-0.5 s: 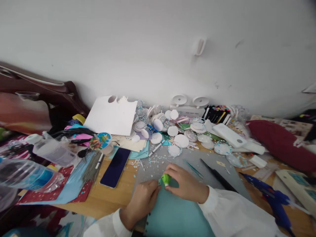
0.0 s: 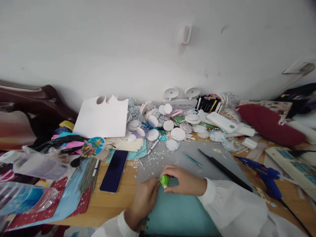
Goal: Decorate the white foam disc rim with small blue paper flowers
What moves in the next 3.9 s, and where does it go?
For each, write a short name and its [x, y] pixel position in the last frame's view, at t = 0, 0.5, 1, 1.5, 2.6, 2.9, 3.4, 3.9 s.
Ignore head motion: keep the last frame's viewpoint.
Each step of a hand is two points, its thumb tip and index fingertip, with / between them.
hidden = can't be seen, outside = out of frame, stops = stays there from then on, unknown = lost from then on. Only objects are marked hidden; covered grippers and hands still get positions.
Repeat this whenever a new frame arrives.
green paper punch: [165, 180] [164, 181] [163, 180] [165, 181] [161, 181] [164, 177] [168, 174] [167, 175]
light blue paper sheet: [179, 212] [177, 213] [175, 213] [176, 212] [174, 213] [173, 210] [173, 206] [173, 206]
left hand: [158, 183]/[159, 190] [159, 184]/[160, 191] [159, 185]/[160, 190] [159, 185]/[160, 192] [167, 191]/[161, 185] [158, 180]/[160, 186] stops
right hand: [165, 194]/[162, 181] [165, 191]/[159, 179] [164, 192]/[158, 178] [164, 191]/[164, 182] [162, 188]/[161, 183] [162, 183]/[162, 178] [167, 182]/[165, 175] [164, 187]/[163, 174]

